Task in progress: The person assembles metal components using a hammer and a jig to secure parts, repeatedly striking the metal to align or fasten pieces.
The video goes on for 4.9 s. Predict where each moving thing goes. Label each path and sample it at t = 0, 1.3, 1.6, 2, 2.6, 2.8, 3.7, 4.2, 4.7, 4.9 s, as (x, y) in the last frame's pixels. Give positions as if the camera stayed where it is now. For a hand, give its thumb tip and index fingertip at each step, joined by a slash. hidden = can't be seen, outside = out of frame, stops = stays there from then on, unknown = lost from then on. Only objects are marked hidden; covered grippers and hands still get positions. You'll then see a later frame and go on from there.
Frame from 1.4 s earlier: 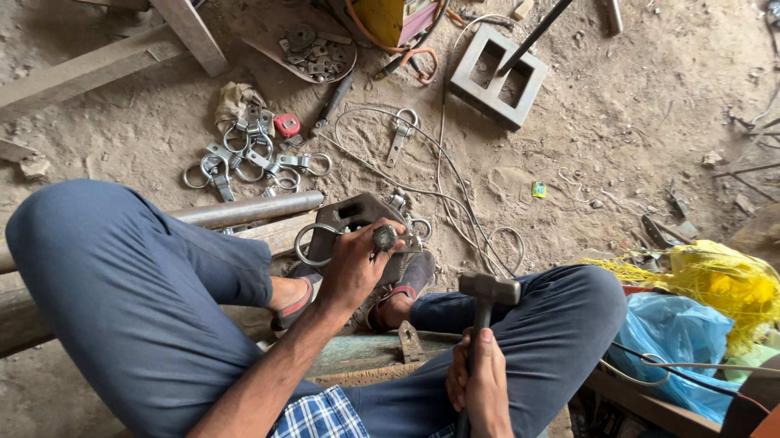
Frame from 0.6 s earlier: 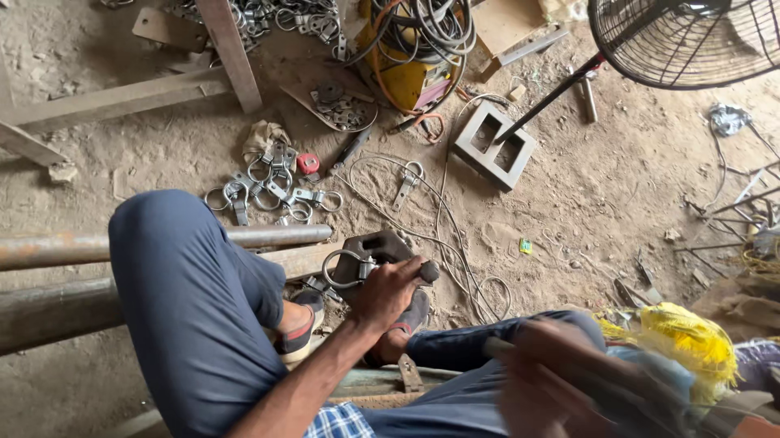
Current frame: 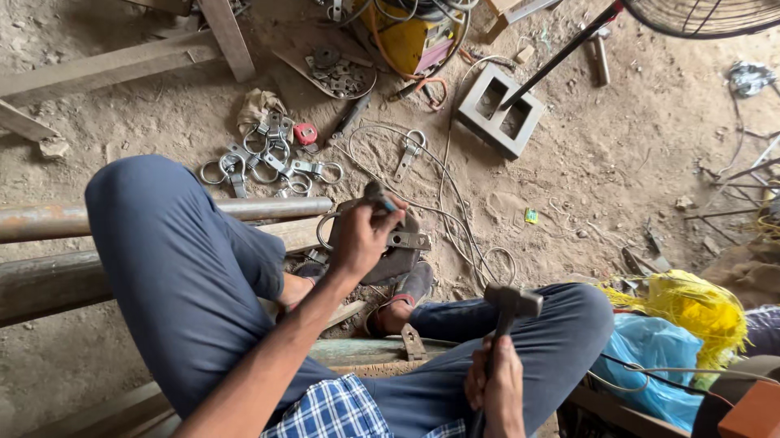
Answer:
small sledge hammer with dark handle: (502, 335) (493, 323) (482, 292) (563, 256) (458, 296) (455, 314) (456, 296) (451, 297) stops
steel punch with blue shaft: (383, 200) (405, 229) (413, 238) (415, 237) (369, 198) (318, 157) (308, 212) (303, 208) (308, 201) (307, 193)
left hand: (403, 213)/(403, 211) (414, 236)/(416, 226) (415, 245)/(419, 224) (416, 241)/(419, 230) (382, 204)/(383, 208) (323, 172)/(340, 185) (307, 212)/(322, 225) (333, 223)/(317, 225) (330, 221)/(313, 215) (321, 198)/(317, 210)
right hand: (509, 332)/(485, 342) (501, 324)/(475, 338) (472, 307)/(468, 317) (505, 278)/(498, 290) (457, 302)/(446, 318) (431, 302)/(435, 301) (427, 301)/(443, 286) stops

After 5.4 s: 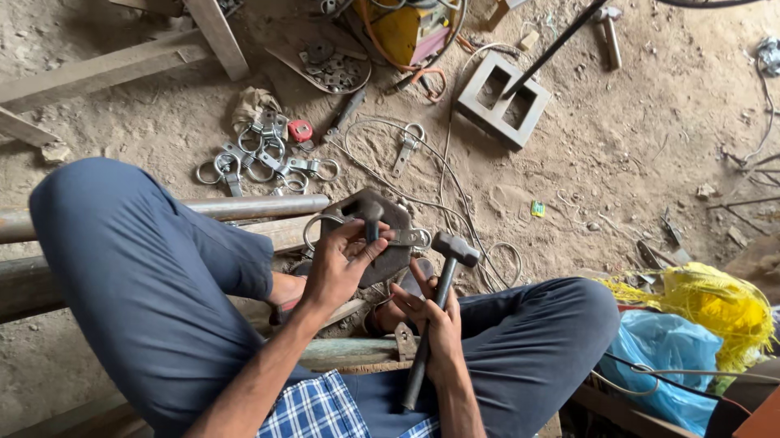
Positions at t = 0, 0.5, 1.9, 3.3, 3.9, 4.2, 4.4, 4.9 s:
small sledge hammer with dark handle: (439, 302) (440, 300) (440, 303) (428, 272) (428, 278) (428, 280) (462, 267) (477, 265)
steel punch with blue shaft: (370, 224) (371, 230) (384, 227) (398, 230) (401, 232) (401, 232) (404, 232) (400, 225)
left hand: (385, 245)/(387, 232) (392, 237)/(389, 229) (403, 232)/(401, 224) (408, 240)/(411, 212) (412, 239)/(413, 210) (410, 241)/(408, 207) (409, 241)/(409, 219) (401, 229)/(405, 231)
right hand: (421, 300)/(427, 283) (420, 305)/(429, 284) (423, 301)/(429, 285) (418, 283)/(431, 284) (415, 289)/(428, 295) (415, 294)/(431, 286) (449, 286)/(456, 284) (463, 284)/(462, 289)

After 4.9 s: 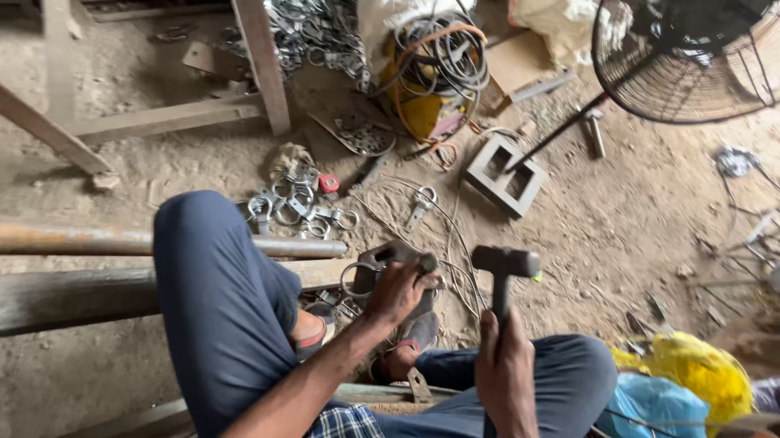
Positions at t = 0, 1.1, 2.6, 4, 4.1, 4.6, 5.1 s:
small sledge hammer with dark handle: (500, 302) (499, 364) (509, 350) (615, 265) (686, 358) (511, 356) (508, 366)
steel punch with blue shaft: (425, 264) (420, 266) (407, 251) (437, 259) (440, 262) (416, 250) (412, 264)
left hand: (427, 268)/(428, 270) (431, 273)/(429, 264) (424, 260)/(421, 256) (437, 266)/(433, 260) (441, 271)/(437, 257) (429, 258)/(426, 261) (430, 277)/(428, 269)
right hand: (488, 317)/(485, 323) (498, 367)/(479, 380) (508, 355)/(487, 366) (495, 297)/(494, 301) (492, 295)/(493, 304) (514, 363)/(494, 374) (510, 370)/(486, 379)

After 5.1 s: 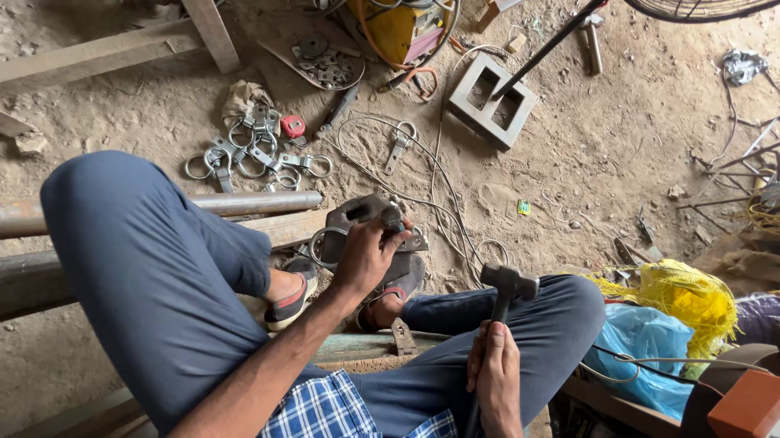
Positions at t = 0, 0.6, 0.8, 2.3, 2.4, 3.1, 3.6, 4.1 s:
small sledge hammer with dark handle: (498, 319) (443, 267) (560, 238) (433, 284) (430, 284) (440, 285) (440, 281) (443, 279)
steel punch with blue shaft: (391, 221) (405, 231) (413, 223) (299, 220) (297, 221) (314, 219) (286, 218) (302, 195)
metal ring with hinged strap: (353, 246) (353, 246) (353, 246) (369, 245) (365, 246) (377, 245) (370, 243) (367, 233)
left hand: (411, 234)/(409, 225) (416, 238)/(409, 223) (416, 236)/(410, 224) (305, 218)/(312, 218) (305, 214)/(313, 218) (325, 213)/(327, 215) (316, 226)/(304, 229) (329, 202)/(313, 202)
right hand: (501, 323)/(477, 333) (441, 280)/(448, 281) (489, 273)/(493, 287) (405, 272)/(417, 277) (405, 273)/(416, 272) (412, 270)/(422, 275) (462, 249)/(436, 271) (446, 248)/(432, 268)

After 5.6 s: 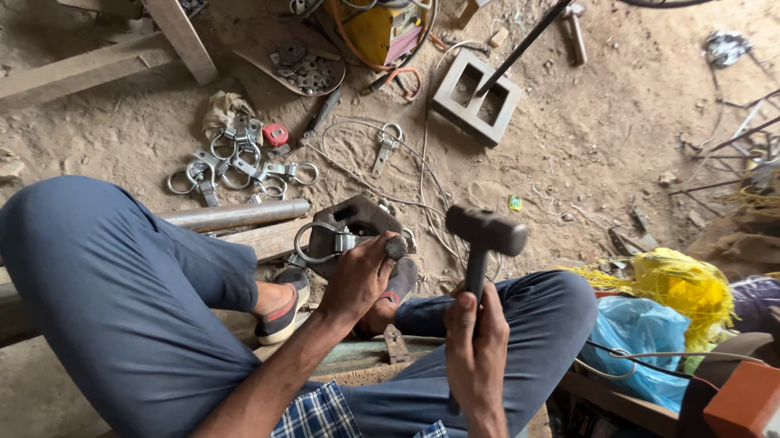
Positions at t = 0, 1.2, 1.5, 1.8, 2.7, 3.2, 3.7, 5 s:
small sledge hammer with dark handle: (474, 277) (505, 338) (503, 330) (503, 323) (428, 298) (490, 334) (485, 329) (442, 252)
steel punch with blue shaft: (394, 249) (356, 235) (368, 245) (374, 246) (398, 254) (358, 220) (367, 219) (413, 236)
left hand: (397, 256)/(397, 241) (373, 241)/(374, 233) (381, 248)/(380, 238) (388, 251)/(388, 238) (394, 261)/(399, 248) (372, 226)/(376, 223) (385, 224)/(383, 219) (402, 246)/(409, 228)
right hand: (465, 292)/(453, 300) (512, 347)/(483, 347) (508, 341)/(480, 341) (512, 343)/(479, 342) (433, 321)/(444, 314) (501, 344)/(472, 362) (494, 341)/(465, 360) (458, 278)/(453, 289)

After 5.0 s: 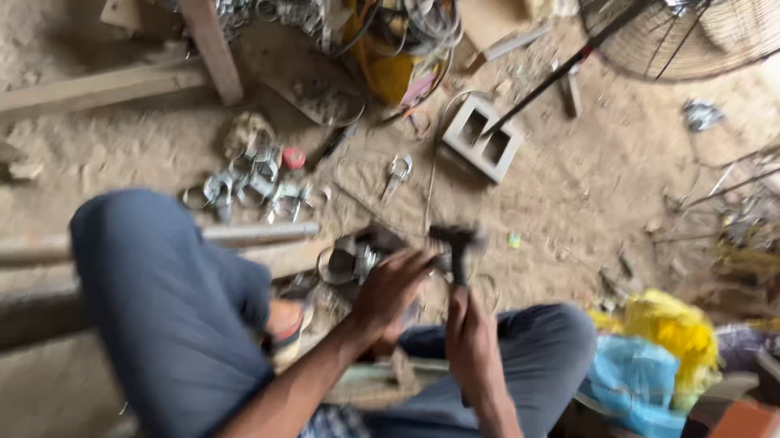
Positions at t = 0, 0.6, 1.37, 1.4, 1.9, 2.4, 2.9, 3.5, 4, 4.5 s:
small sledge hammer with dark handle: (459, 277) (478, 341) (471, 333) (471, 333) (483, 317) (439, 309) (461, 314) (458, 295) (450, 291) (497, 369)
steel punch with blue shaft: (433, 260) (363, 209) (380, 255) (381, 257) (411, 261) (403, 259) (402, 258) (414, 255) (413, 250) (390, 243)
left hand: (421, 268)/(429, 253) (380, 229)/(381, 226) (398, 262)/(396, 255) (400, 263)/(398, 256) (413, 269)/(410, 255) (412, 269)/(409, 254) (416, 270)/(412, 258) (419, 266)/(414, 255) (419, 264)/(412, 253) (401, 251)/(400, 244)
right hand: (474, 302)/(468, 313) (486, 339)/(464, 352) (481, 331)/(457, 345) (482, 331)/(457, 345) (479, 334)/(461, 351) (441, 327)/(438, 347) (464, 333)/(446, 353) (456, 314)/(450, 334) (445, 310)/(447, 323) (506, 397)/(472, 403)

